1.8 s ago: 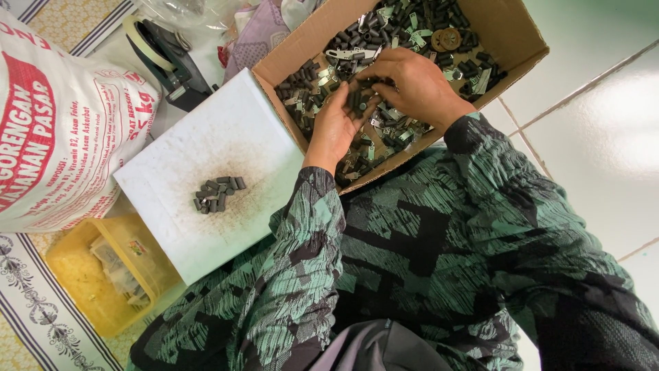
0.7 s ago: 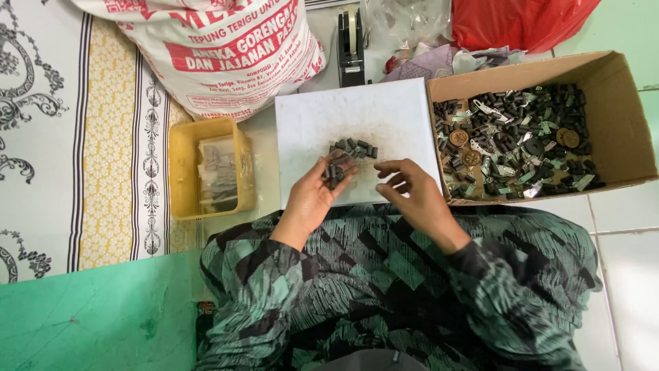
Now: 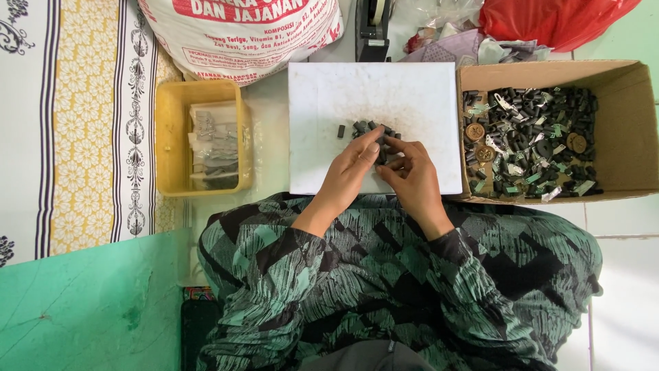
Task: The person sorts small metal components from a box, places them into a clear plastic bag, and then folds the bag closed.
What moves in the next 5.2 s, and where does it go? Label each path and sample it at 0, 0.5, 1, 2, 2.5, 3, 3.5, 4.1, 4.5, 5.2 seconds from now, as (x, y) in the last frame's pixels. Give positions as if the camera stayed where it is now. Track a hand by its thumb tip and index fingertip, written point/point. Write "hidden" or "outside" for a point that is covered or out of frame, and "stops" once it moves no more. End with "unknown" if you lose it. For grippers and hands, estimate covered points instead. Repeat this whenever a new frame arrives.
left hand: (376, 148)/(381, 125) (357, 165)/(351, 120) (363, 134)/(363, 114) (364, 137)/(371, 107) (392, 138)/(389, 107) (391, 137)/(390, 109) (386, 129)/(383, 105) (394, 136)/(390, 111) (394, 136)/(390, 110) (385, 140)/(400, 113)
right hand: (380, 168)/(389, 139) (392, 161)/(389, 145) (397, 137)/(393, 122) (405, 130)/(400, 110) (394, 136)/(400, 119) (395, 133)/(401, 122) (399, 131)/(404, 118) (392, 137)/(394, 124) (395, 134)/(395, 125) (401, 130)/(400, 121)

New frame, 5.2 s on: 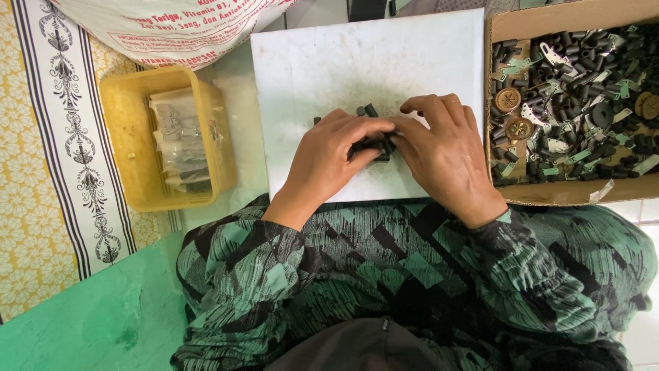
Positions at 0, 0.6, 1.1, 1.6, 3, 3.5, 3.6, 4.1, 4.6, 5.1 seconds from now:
small black cylinder: hidden hidden hidden (400, 93) (380, 133) (381, 138) (381, 137) (381, 140) (387, 133) (384, 143)
left hand: (376, 150)/(392, 120) (355, 124)/(368, 95) (332, 110)/(350, 90) (347, 120)/(360, 97) (381, 139)/(377, 121) (380, 140)/(378, 128) (381, 141)/(380, 127) (382, 144)/(381, 130) (382, 146)/(379, 136) (383, 151)/(384, 136)
right hand: (397, 134)/(395, 124) (391, 134)/(388, 124) (399, 126)/(398, 119) (417, 100)/(409, 85) (383, 138)/(386, 127) (381, 140)/(388, 130) (381, 141)/(388, 131) (382, 144)/(388, 136) (384, 141)/(387, 117) (385, 138)/(380, 131)

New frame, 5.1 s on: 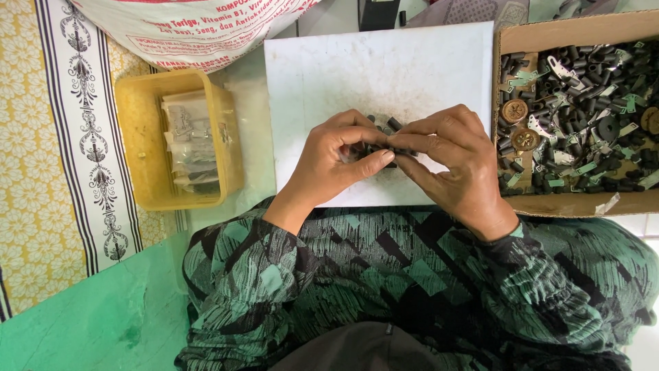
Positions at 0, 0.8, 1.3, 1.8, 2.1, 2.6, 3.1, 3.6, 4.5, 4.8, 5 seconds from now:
small black cylinder: (395, 150) (395, 158) (423, 254) outside outside (409, 318) hidden hidden hidden hidden hidden
left hand: (394, 158)/(395, 144) (393, 160)/(399, 148) (423, 258)/(427, 242) outside outside (406, 317)/(415, 310) (396, 281)/(397, 275) (281, 210)/(280, 204) (365, 196)/(361, 171) (322, 192)/(321, 174) (102, 219)/(81, 191)
right hand: (396, 146)/(392, 139) (392, 157)/(393, 148) (423, 260)/(425, 252) outside outside (410, 322)/(411, 311) (444, 268)/(449, 254) (600, 202)/(593, 207) (404, 177)/(386, 161) (392, 182)/(379, 173) (347, 174)/(345, 170)

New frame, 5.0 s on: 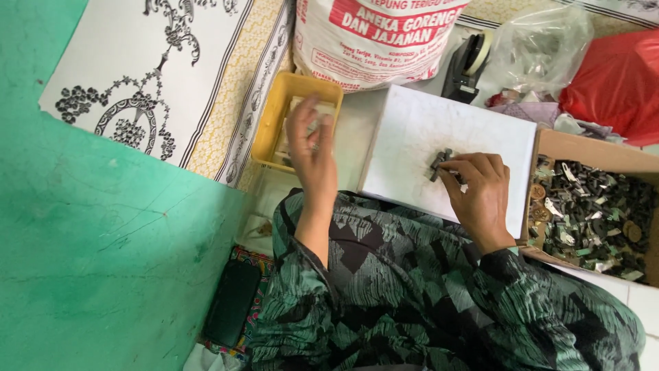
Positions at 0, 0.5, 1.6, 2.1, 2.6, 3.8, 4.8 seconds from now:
clear plastic bag: hidden hidden (383, 149) (483, 255) (538, 294) (513, 279) (518, 287)
left hand: (325, 116)/(319, 97) (244, 136)/(270, 96) (351, 125)/(349, 99) (464, 256)/(456, 247) (473, 303)/(471, 290) (447, 270)/(444, 266) (492, 278)/(501, 252)
right hand: (442, 170)/(443, 166) (341, 181)/(351, 154) (392, 153)/(387, 150) (576, 270)/(505, 233) (615, 284)/(607, 283) (612, 277)/(598, 274) (522, 311)/(533, 316)

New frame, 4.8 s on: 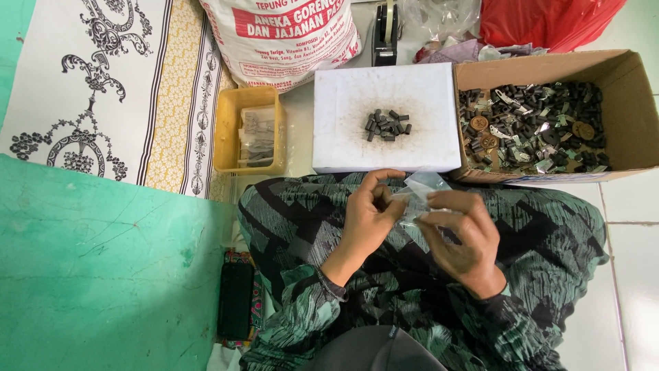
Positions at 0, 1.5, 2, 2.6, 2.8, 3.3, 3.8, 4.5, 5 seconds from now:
clear plastic bag: (414, 200) (352, 148) (340, 134) (341, 128) (341, 128) (341, 141) (346, 138) (343, 126) (328, 111)
left hand: (401, 201)/(401, 178) (329, 140)/(326, 135) (355, 158)/(344, 103) (350, 143)/(341, 113) (348, 140)/(339, 113) (347, 134)/(349, 115) (344, 135)/(347, 125) (353, 137)/(349, 137) (334, 123)/(339, 123)
right hand: (416, 216)/(419, 216) (390, 156)/(377, 132) (339, 134)/(335, 117) (340, 133)/(343, 104) (344, 136)/(344, 112) (351, 135)/(343, 139) (355, 140)/(349, 136) (356, 148)/(349, 106) (401, 108)/(397, 93)

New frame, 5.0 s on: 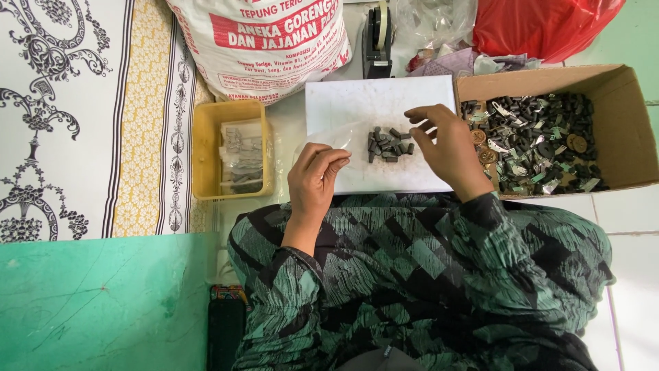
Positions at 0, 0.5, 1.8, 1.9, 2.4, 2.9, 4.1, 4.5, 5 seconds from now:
clear plastic bag: (338, 140) (346, 141) (338, 148) (338, 148) (338, 150) (335, 145) (356, 144) (371, 167) (388, 176)
small black cylinder: hidden hidden (357, 150) (352, 152) hidden hidden (355, 165) (368, 178) (379, 184)
few small black cylinders: hidden hidden hidden hidden hidden hidden (425, 143) (459, 164) (497, 149)
left hand: (345, 153)/(351, 154) (350, 152)/(355, 152) (354, 155)/(358, 159) (353, 155)/(357, 159) (342, 150)/(346, 151) (334, 144)/(337, 146) (337, 138)/(338, 140) (356, 171)/(360, 173) (372, 183)/(376, 186)
right hand: (413, 131)/(409, 114) (389, 156)/(386, 143) (367, 159)/(361, 148) (365, 159)/(355, 150) (352, 156)/(347, 151) (424, 103)/(421, 84) (425, 146)/(424, 138) (467, 163)/(462, 152) (500, 157)/(484, 157)

